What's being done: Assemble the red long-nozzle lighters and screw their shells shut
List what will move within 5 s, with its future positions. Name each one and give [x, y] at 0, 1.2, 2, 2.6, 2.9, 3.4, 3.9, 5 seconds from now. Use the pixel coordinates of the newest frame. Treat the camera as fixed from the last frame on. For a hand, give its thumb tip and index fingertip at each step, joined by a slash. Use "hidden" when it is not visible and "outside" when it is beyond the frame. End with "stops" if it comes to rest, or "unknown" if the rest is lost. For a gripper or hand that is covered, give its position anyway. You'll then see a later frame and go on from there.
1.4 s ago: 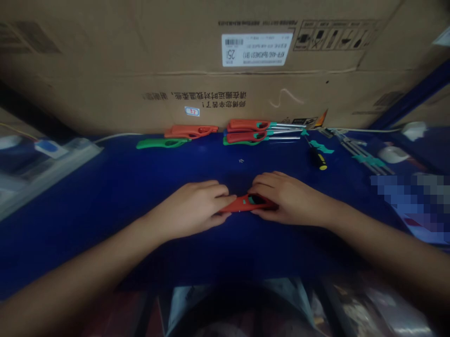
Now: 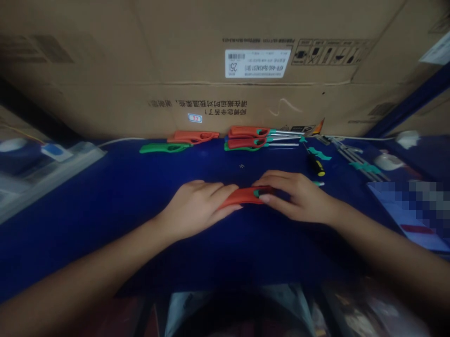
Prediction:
red long-nozzle lighter: [247, 196] [244, 193] [240, 182] [239, 185] [242, 188] [240, 190] [244, 190] [248, 185]
left hand: [238, 206]/[234, 189] [234, 202]/[230, 194] [229, 193]/[225, 193] [237, 196]/[227, 205] [235, 198]/[226, 204] [237, 198]/[232, 208] [232, 198]/[231, 190] [239, 198]/[236, 177]
right hand: [260, 200]/[253, 192] [255, 197]/[254, 186] [271, 175]/[266, 173] [263, 189]/[253, 174] [265, 186]/[258, 179] [266, 192]/[259, 187] [262, 193]/[259, 186] [274, 185]/[260, 174]

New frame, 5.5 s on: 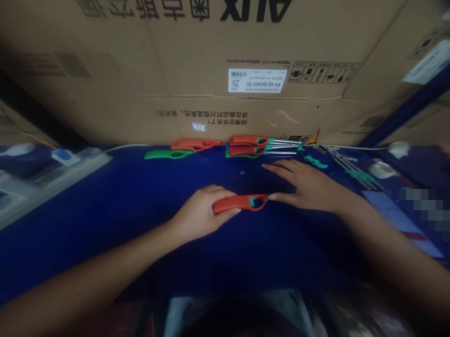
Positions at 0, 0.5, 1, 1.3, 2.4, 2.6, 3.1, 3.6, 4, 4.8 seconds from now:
red long-nozzle lighter: [249, 202] [249, 207] [256, 213] [257, 214] [274, 212] stops
black and yellow screwdriver: [310, 167] [308, 166] [277, 168] [277, 168] [285, 155] [277, 167] [277, 169] [277, 172] [280, 173] [291, 180]
tiny metal screw: hidden hidden hidden [242, 172] [245, 192] [242, 197] [240, 202] [241, 207] [241, 210] [244, 219]
left hand: [239, 209]/[241, 200] [225, 216]/[228, 206] [230, 224]/[234, 216] [230, 225]/[235, 216] [247, 216]/[246, 193] [246, 211]/[245, 193] [242, 208]/[242, 210] [243, 211]/[243, 214] [244, 213]/[244, 217] [247, 222]/[247, 226]
right hand: [271, 193]/[266, 167] [312, 173]/[312, 167] [278, 170]/[273, 165] [278, 171]/[272, 166] [312, 120]/[290, 145] [301, 135]/[278, 157] [301, 140]/[279, 162] [301, 142]/[277, 163] [305, 142]/[281, 163] [286, 176]/[285, 157]

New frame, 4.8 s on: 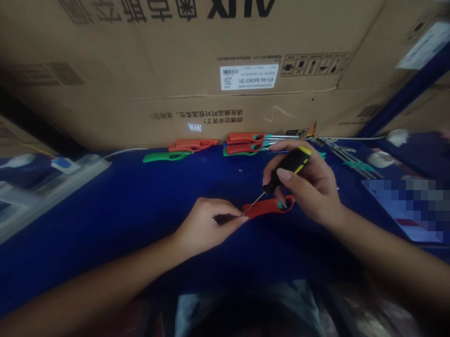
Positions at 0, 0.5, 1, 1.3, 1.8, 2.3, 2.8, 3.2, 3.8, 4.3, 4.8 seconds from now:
black and yellow screwdriver: [283, 173] [274, 181] [272, 175] [270, 175] [265, 181] [264, 177] [259, 180] [267, 180] [260, 180] [270, 179] [260, 174]
left hand: [247, 219]/[247, 223] [251, 227]/[250, 229] [252, 228]/[251, 210] [248, 223]/[252, 202] [251, 223]/[254, 203] [254, 217]/[258, 207] [258, 221]/[262, 205] [257, 222]/[259, 208] [256, 218]/[260, 208] stops
right hand: [280, 170]/[278, 151] [267, 202]/[268, 159] [263, 193]/[268, 151] [261, 193]/[265, 153] [259, 197]/[262, 157] [259, 195]/[258, 157] [251, 187]/[238, 171] [263, 189]/[248, 164] [265, 184]/[247, 161] [258, 182]/[253, 161] [262, 178]/[245, 153]

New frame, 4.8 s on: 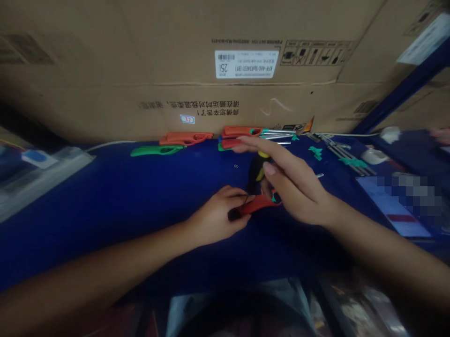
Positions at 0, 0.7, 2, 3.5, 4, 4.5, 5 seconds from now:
red long-nozzle lighter: [263, 201] [263, 201] [259, 204] [251, 209] [262, 202] [264, 202] [252, 209]
black and yellow screwdriver: [258, 170] [260, 181] [270, 182] [272, 188] [256, 183] [260, 195] [269, 187]
right hand: [260, 175]/[242, 147] [264, 180]/[243, 155] [255, 190]/[244, 168] [253, 197]/[244, 175] [262, 185]/[239, 166] [246, 207]/[241, 189] [248, 204]/[250, 183]

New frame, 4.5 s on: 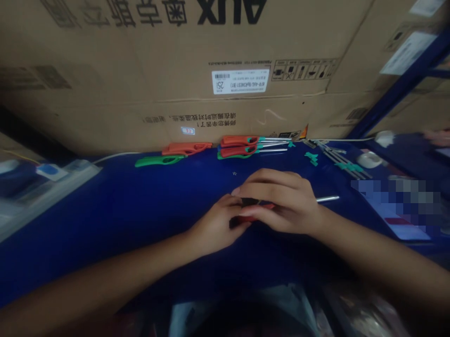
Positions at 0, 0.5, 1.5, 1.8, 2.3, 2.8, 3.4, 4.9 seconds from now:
red long-nozzle lighter: [262, 208] [251, 215] [252, 159] [247, 160] stops
black and yellow screwdriver: [253, 201] [263, 194] [293, 153] [290, 155] [297, 146] [317, 139] [305, 154] hidden
left hand: [251, 219]/[256, 216] [251, 221]/[254, 215] [232, 158]/[233, 155] [229, 166]/[230, 161] [229, 165]/[230, 160] [227, 160]/[228, 157] [225, 163]/[228, 159] [178, 159]/[180, 149]
right hand: [241, 213]/[236, 196] [243, 210]/[244, 190] [297, 139]/[300, 146] [292, 142]/[297, 150] [300, 134]/[302, 144] [310, 128]/[318, 133] [298, 164]/[301, 161] [277, 162]/[275, 158]

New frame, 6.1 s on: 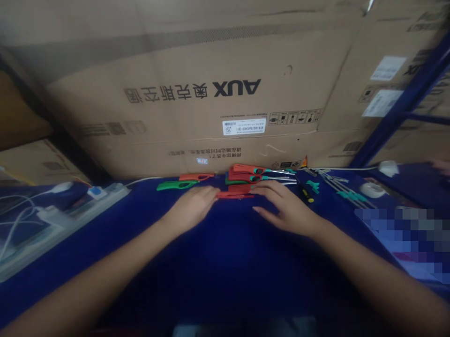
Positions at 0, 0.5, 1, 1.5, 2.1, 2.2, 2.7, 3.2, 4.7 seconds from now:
red lighter shell half: [233, 194] [239, 219] [239, 218] [240, 211] [238, 215] stops
red lighter shell half: [233, 197] [239, 223] [239, 221] [240, 223] [246, 237] [244, 240] [242, 242] [239, 235] [241, 236]
left hand: [216, 199]/[220, 195] [229, 225]/[236, 214] [227, 224]/[233, 212] [227, 223]/[230, 206] [227, 221]/[230, 206] [227, 221]/[230, 207] [227, 235]/[234, 220] [224, 229]/[233, 224] [226, 231]/[235, 224]
right hand: [258, 209]/[249, 195] [253, 230]/[256, 229] [251, 227]/[255, 228] [253, 206]/[257, 210] [257, 221]/[258, 229] [255, 227]/[256, 233] [255, 232]/[249, 219] [255, 228]/[251, 227] [256, 222]/[254, 221]

